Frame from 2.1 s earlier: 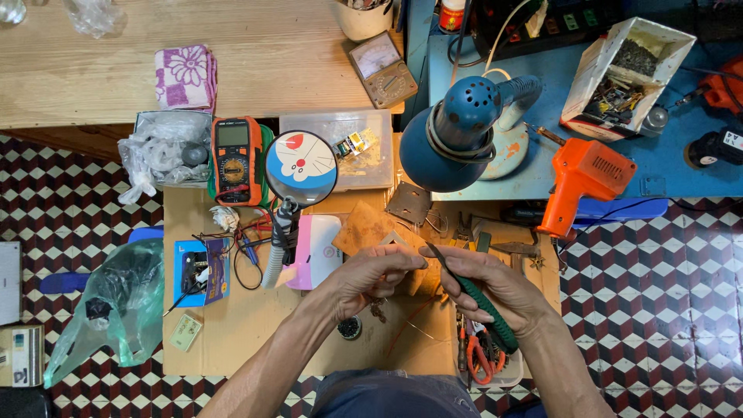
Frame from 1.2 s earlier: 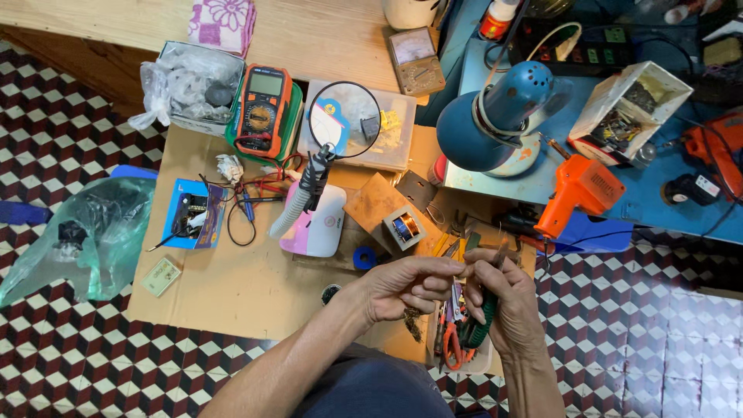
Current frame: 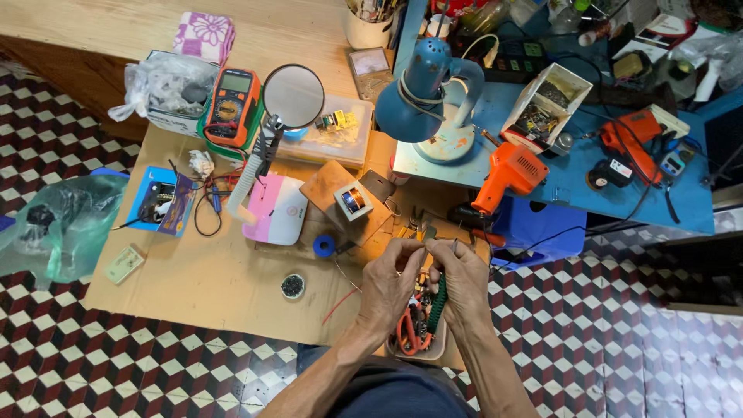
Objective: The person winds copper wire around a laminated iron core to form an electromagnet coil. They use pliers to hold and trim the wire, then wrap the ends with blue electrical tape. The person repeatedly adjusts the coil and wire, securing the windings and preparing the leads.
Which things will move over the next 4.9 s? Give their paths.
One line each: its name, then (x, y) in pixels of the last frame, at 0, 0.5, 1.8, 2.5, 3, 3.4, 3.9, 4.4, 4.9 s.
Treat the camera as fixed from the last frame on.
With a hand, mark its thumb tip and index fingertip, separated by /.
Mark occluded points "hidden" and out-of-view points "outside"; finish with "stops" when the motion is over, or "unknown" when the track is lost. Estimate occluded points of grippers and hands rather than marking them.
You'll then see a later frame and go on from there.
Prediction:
green-handled knife: (440, 296) (481, 270) (471, 215) (458, 228) (471, 230) (450, 244) (468, 234) stops
short thin copper wire: hidden hidden (422, 190) (424, 192) (421, 199) (418, 205) (426, 203) (423, 209) (420, 214)
left hand: (422, 252)/(417, 244) (425, 226)/(423, 226) (408, 201)/(405, 202) (411, 204)/(408, 206) (404, 207)/(401, 207) (414, 216)/(410, 210) (413, 223)/(409, 217) (411, 217)/(411, 221) (411, 219)/(411, 225)
right hand: (433, 242)/(432, 247) (479, 229)/(460, 226) (451, 181)/(437, 186) (434, 201)/(419, 204) (447, 199)/(435, 200) (425, 210)/(413, 215) (444, 200)/(427, 210) (436, 214)/(425, 213) (436, 211)/(421, 217)

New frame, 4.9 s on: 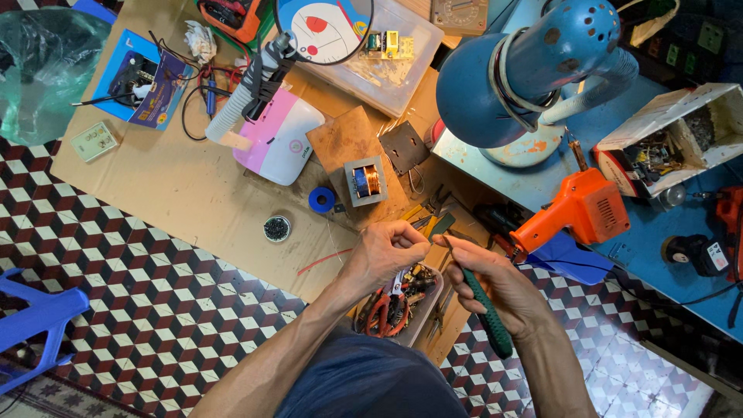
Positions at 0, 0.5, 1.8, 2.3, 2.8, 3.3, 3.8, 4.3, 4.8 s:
green-handled knife: (479, 296) (480, 301) (464, 289) (479, 300) (465, 295) (483, 291) (509, 280) (455, 300) (476, 293)
right hand: (460, 253)/(439, 240) (466, 257)/(449, 237) (452, 238)/(433, 228) (472, 259)/(456, 236) (448, 255)/(427, 237) (466, 245)/(437, 239) (498, 233)/(470, 221) (441, 257)/(431, 239) (462, 247)/(437, 239)

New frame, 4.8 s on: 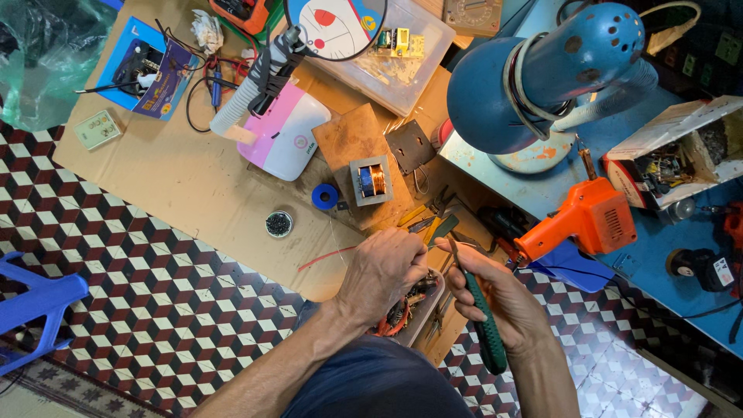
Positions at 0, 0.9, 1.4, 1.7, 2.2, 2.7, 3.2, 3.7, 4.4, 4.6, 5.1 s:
green-handled knife: (478, 302) (469, 296) (509, 250) (508, 242) (489, 265) (464, 274) (463, 267) (455, 272) (487, 263) (493, 261) (510, 262)
short thin copper wire: (455, 243) (447, 239) (476, 226) (475, 219) (465, 180) (463, 188) (447, 198) (446, 209) (449, 212) (449, 213) (470, 223)
left hand: (418, 258)/(412, 257) (434, 254)/(428, 248) (458, 226)/(466, 230) (453, 218)/(461, 222) (446, 195)/(445, 200) (444, 205)/(440, 208) (432, 213)/(427, 216) (430, 221)/(419, 225) (431, 226)/(419, 230) (430, 228)/(420, 231) (448, 232)/(454, 239)
right hand: (466, 255)/(440, 244) (460, 239)/(455, 239) (483, 215)/(480, 215) (486, 207)/(483, 208) (504, 212)/(487, 201) (463, 235)/(446, 235) (459, 231)/(444, 218) (443, 230)/(429, 216) (476, 221)/(454, 211) (483, 217)/(461, 206) (499, 222)/(481, 202)

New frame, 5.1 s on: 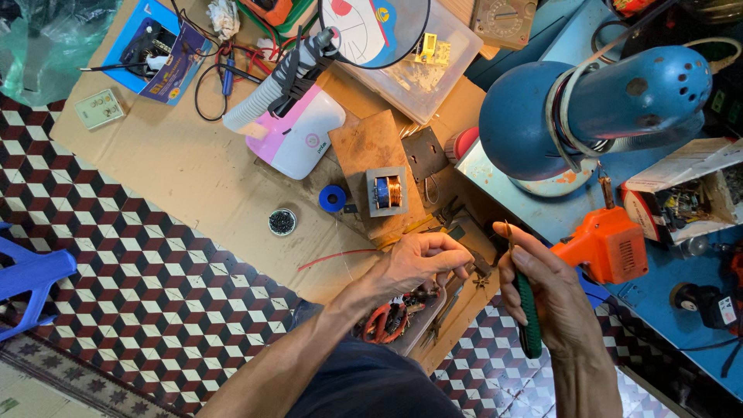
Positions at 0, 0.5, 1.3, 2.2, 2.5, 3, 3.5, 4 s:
green-handled knife: (525, 293) (521, 292) (457, 306) (495, 301) (520, 299) (470, 307) (474, 304) (509, 293)
short thin copper wire: (485, 247) (488, 236) (461, 238) (470, 237) (464, 232) (467, 237) (470, 235) (471, 232)
left hand: (462, 255)/(466, 261) (461, 246)/(459, 247) (455, 251)/(449, 242) (448, 251)/(442, 248) (437, 239)/(431, 245) (451, 243)/(444, 244) stops
right hand: (517, 251)/(498, 227) (518, 256)/(507, 222) (460, 265)/(456, 239) (492, 253)/(472, 235) (523, 255)/(508, 232) (466, 264)/(457, 240) (465, 260)/(462, 237) (504, 246)/(486, 228)

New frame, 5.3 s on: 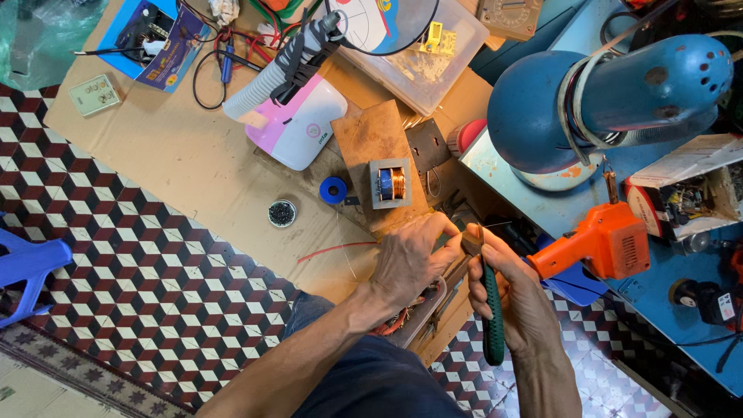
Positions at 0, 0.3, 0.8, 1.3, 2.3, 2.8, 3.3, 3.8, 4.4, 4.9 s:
green-handled knife: (491, 295) (498, 296) (515, 296) (540, 288) (507, 295) (507, 314) (471, 297) (500, 296) (497, 304) (526, 289)
short thin copper wire: (484, 226) (489, 227) (498, 230) (490, 231) (485, 229) (486, 219) (483, 223) (485, 224) (474, 248) (471, 243)
left hand: (456, 240)/(447, 235) (463, 242)/(461, 228) (474, 239)/(472, 239) (460, 236)/(456, 237) (461, 240)/(451, 241) (456, 232)/(448, 233) (459, 236)/(448, 237) (457, 237)/(449, 239) (463, 245)/(458, 245) (447, 252)/(441, 254)
right hand: (487, 251)/(472, 228) (491, 253)/(478, 227) (506, 258)/(494, 230) (548, 245)/(531, 220) (507, 246)/(487, 226) (509, 268)/(504, 241) (467, 253)/(463, 230) (494, 249)/(480, 226) (483, 266)/(474, 238) (512, 248)/(492, 227)

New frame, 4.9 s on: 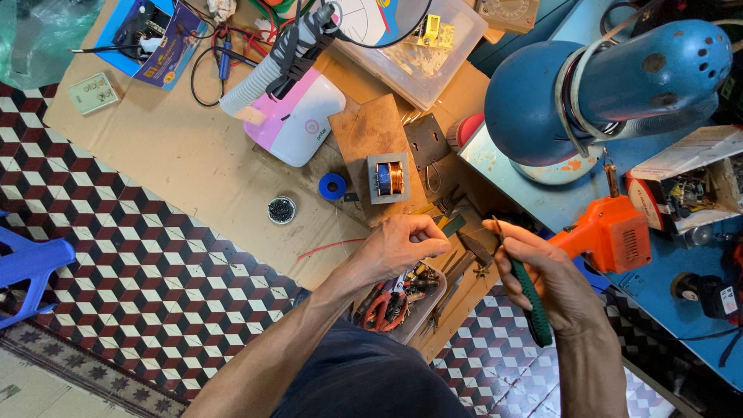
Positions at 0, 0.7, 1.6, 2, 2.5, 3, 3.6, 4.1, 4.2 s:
green-handled knife: (525, 283) (487, 296) (495, 294) (516, 285) (489, 287) (510, 333) (486, 375) (458, 403) (449, 401)
short thin copper wire: (470, 238) (465, 243) (458, 248) (459, 242) (460, 234) (487, 252) (482, 309) (442, 352) (433, 346)
left hand: (446, 247)/(440, 249) (449, 239)/(449, 246) (441, 245)/(445, 256) (437, 225)/(441, 235) (444, 228)/(444, 240) (467, 272)/(470, 227) (472, 307)/(473, 296) (434, 344)/(429, 356) (421, 340)/(418, 355)
right hand: (511, 243)/(492, 222) (474, 257)/(460, 235) (483, 258)/(459, 238) (512, 242)/(489, 218) (479, 249)/(456, 229) (510, 292)/(500, 251) (500, 336)/(485, 285) (461, 370)/(445, 314) (450, 370)/(434, 316)

